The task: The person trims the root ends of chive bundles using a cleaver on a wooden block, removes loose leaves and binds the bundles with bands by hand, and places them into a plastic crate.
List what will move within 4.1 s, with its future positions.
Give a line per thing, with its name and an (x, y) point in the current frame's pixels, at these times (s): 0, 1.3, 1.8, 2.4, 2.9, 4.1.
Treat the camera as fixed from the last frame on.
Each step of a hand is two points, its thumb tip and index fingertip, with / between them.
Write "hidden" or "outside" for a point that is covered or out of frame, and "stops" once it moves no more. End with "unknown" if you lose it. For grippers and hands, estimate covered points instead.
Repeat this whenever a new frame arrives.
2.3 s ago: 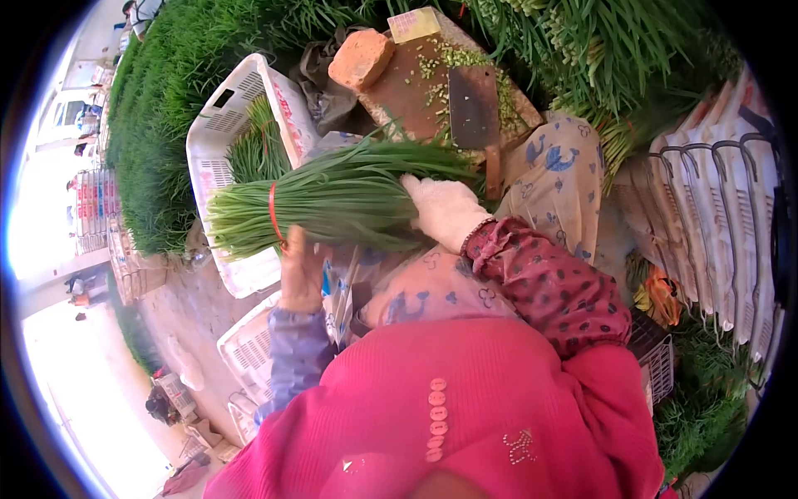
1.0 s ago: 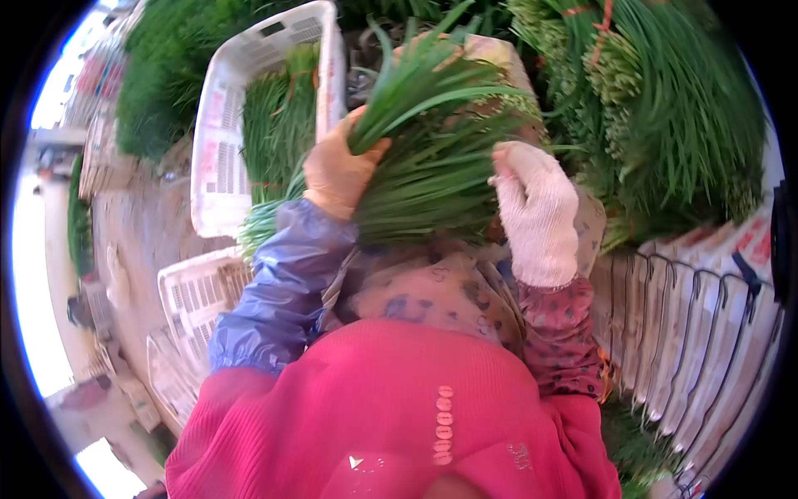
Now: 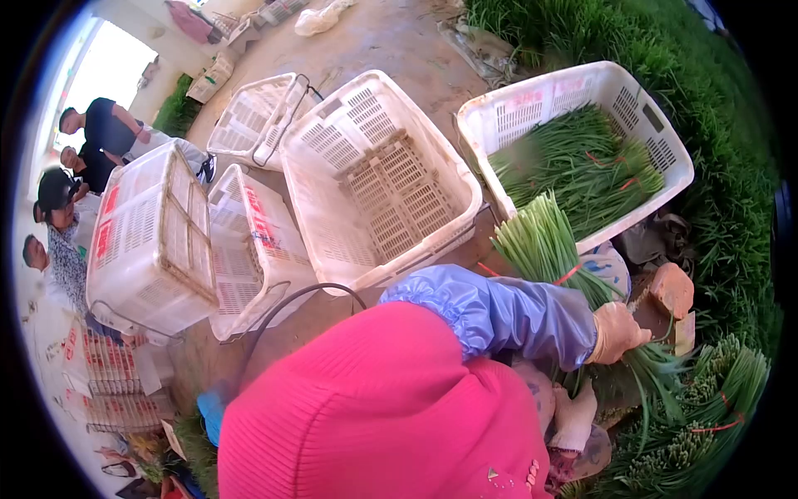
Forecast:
chive bundle with red band: (576, 293) (614, 361) (614, 373) (605, 368) (599, 339) (610, 356)
left hand: (613, 350)/(642, 331) (627, 334)/(647, 312) (630, 352)/(653, 329) (596, 366)/(627, 374) (586, 382)/(600, 384) (541, 321)/(628, 308)
right hand: (559, 390)/(578, 375) (614, 442)/(616, 440) (603, 429)/(605, 425) (606, 450)/(606, 441) (611, 438)/(621, 430) (584, 388)/(591, 383)

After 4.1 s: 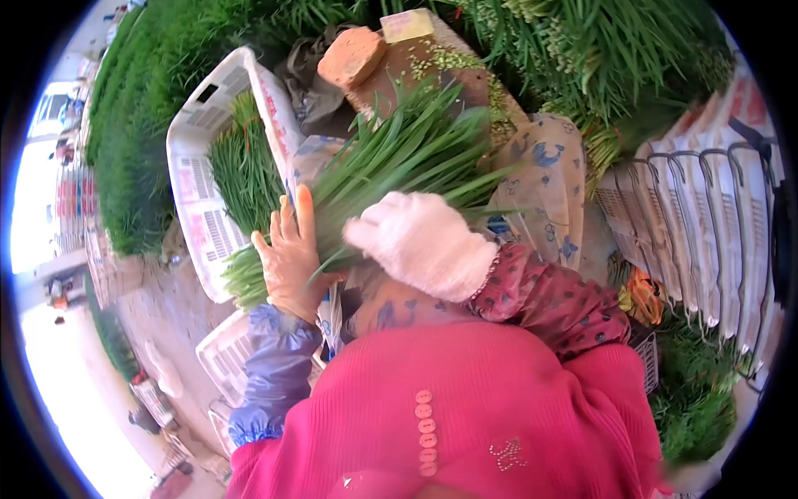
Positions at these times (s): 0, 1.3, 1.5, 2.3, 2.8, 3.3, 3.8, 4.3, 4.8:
chive bundle with red band: (355, 193) (382, 226) (400, 213) (351, 211) (351, 246) (354, 234) (300, 169) (310, 170) (289, 181)
left hand: (339, 269)/(295, 187) (355, 232)/(343, 159) (387, 224)/(393, 193) (306, 157)/(306, 145) (199, 205)/(192, 188) (316, 297)/(296, 270) (301, 209)/(279, 174) (342, 197)/(307, 151) (310, 188)/(286, 151)
right hand: (377, 243)/(366, 236) (430, 224)/(430, 224) (426, 231)/(421, 223) (412, 234)/(377, 182) (421, 245)/(404, 215) (436, 233)/(424, 216) (406, 236)/(408, 209) (266, 150)/(224, 134) (410, 331)/(398, 326)

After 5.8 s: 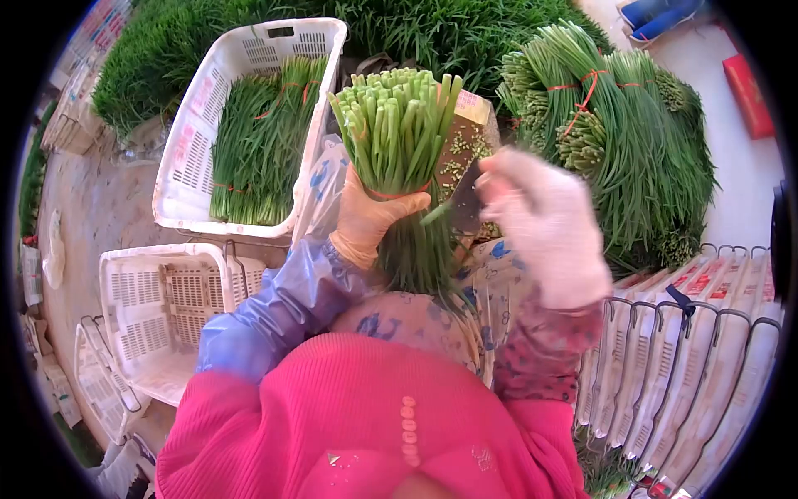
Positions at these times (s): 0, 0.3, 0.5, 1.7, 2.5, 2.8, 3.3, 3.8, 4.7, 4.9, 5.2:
chive bundle with red band: (401, 181) (408, 179) (405, 179) (403, 181) (399, 184) (400, 181) (475, 188) (472, 183) (458, 182) (461, 175) (465, 181)
left hand: (426, 200)/(393, 154) (436, 210)/(404, 156) (428, 214)/(407, 157) (421, 221)/(409, 167) (411, 210)/(402, 164) (411, 214)/(400, 155) (455, 255)/(438, 134) (467, 242)/(474, 165) (475, 228)/(461, 166) (454, 213)/(457, 168) (479, 227)/(442, 152)
right hand: (484, 188)/(488, 165) (457, 174)/(466, 170) (455, 203)/(452, 208) (433, 201)/(445, 187) (431, 219)/(434, 190) (422, 221)/(428, 212) (446, 198)/(518, 160) (515, 178)/(597, 130) (455, 153)/(461, 129) (401, 263)/(401, 248) (498, 217)/(549, 170)

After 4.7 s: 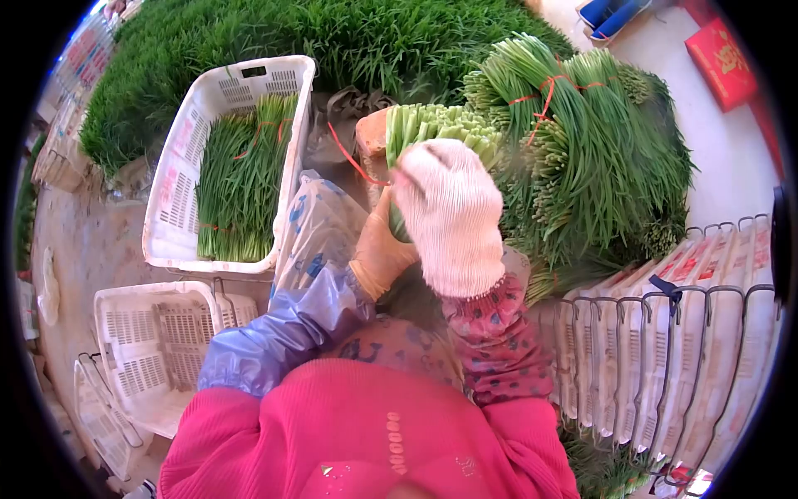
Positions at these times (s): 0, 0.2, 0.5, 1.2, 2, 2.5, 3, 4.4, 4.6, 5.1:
chive bundle with red band: (418, 206) (424, 198) (427, 203) (439, 216) (421, 196) (435, 204) (437, 212) (427, 205) (430, 205) (431, 223)
left hand: (443, 248)/(424, 190) (419, 235)/(421, 192) (445, 246)/(404, 179) (440, 286)/(444, 205) (424, 258)/(411, 201) (418, 250)/(403, 200) (432, 246)/(428, 198) (404, 224)/(408, 195) (415, 237)/(411, 202) (430, 258)/(409, 184)
right hand: (406, 179)/(408, 156) (367, 286)/(365, 272) (456, 234)/(505, 182) (451, 233)/(519, 163) (441, 250)/(450, 238) (387, 408)/(378, 399) (485, 229)/(494, 209) (509, 259)/(520, 257) (506, 229)/(512, 219) (519, 227)/(523, 210)

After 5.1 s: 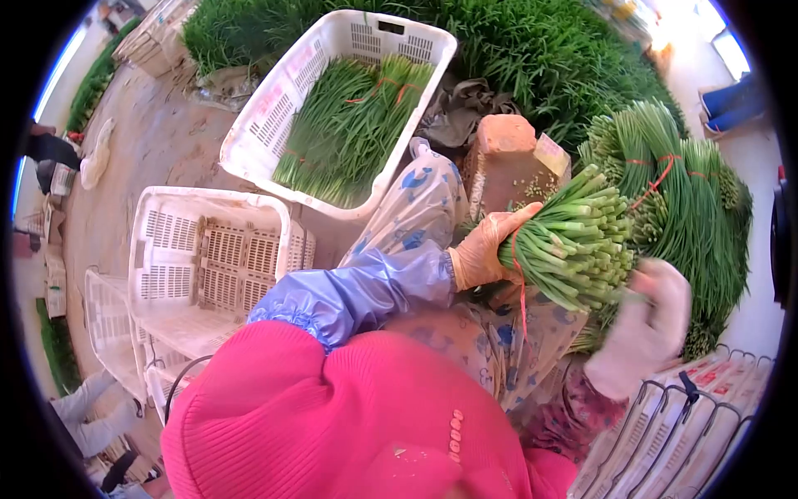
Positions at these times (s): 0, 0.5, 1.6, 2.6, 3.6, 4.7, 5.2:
chive bundle with red band: (549, 247) (486, 165) (501, 120) (329, 106) (344, 104) (330, 120) (330, 120)
left hand: (531, 277)/(546, 203) (490, 188)/(492, 145) (530, 172)/(513, 130) (334, 87)/(325, 66) (359, 99)/(351, 89) (466, 207)/(474, 191) (462, 207)/(466, 204)
right hand: (633, 286)/(645, 274) (493, 299)/(519, 243) (477, 200)/(529, 156) (469, 222)/(470, 214) (477, 233)/(484, 224) (496, 302)/(496, 292) (692, 161)/(713, 154)

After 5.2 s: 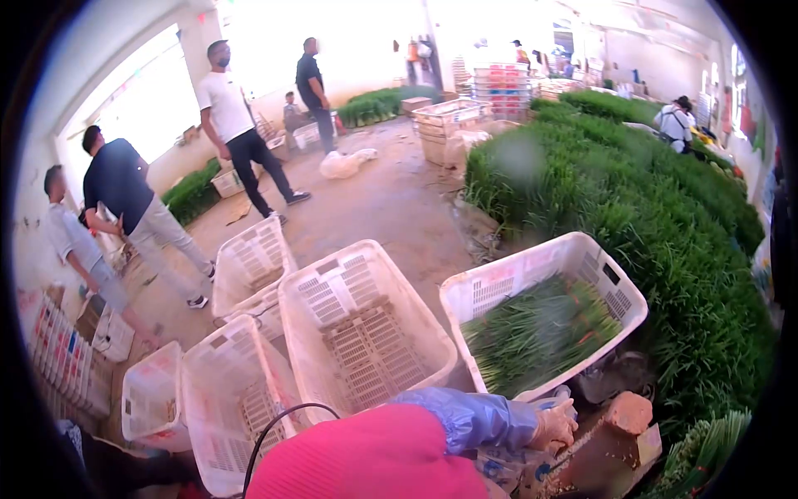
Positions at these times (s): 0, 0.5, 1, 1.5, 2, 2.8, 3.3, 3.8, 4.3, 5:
chive bundle with red band: hidden hidden hidden (677, 405) (574, 398) (575, 451) (589, 454) stops

